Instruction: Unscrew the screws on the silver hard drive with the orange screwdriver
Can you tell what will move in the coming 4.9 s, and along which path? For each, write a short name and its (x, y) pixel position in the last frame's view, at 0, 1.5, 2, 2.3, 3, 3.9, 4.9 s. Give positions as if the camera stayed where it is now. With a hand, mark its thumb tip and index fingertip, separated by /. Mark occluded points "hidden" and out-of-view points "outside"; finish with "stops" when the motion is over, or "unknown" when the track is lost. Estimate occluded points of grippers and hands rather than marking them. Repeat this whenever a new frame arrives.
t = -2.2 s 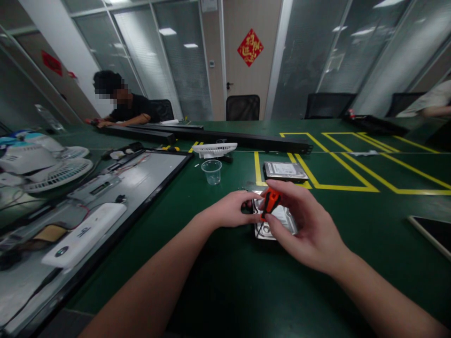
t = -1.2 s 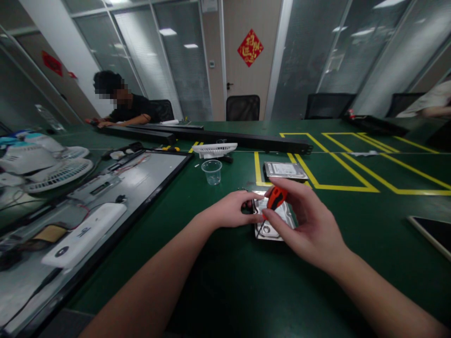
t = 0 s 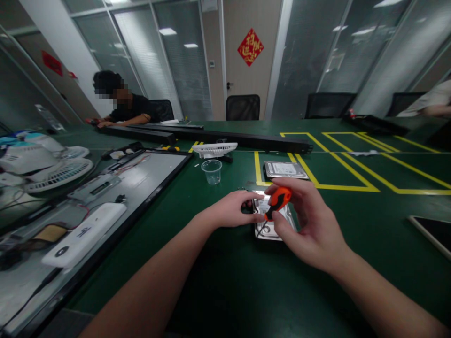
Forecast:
right hand: (273, 216)/(271, 183) (268, 219)/(271, 179) (262, 219)/(265, 181) (266, 218)/(268, 182) (263, 218)/(267, 183) (266, 218)/(266, 182) (264, 215)/(270, 176)

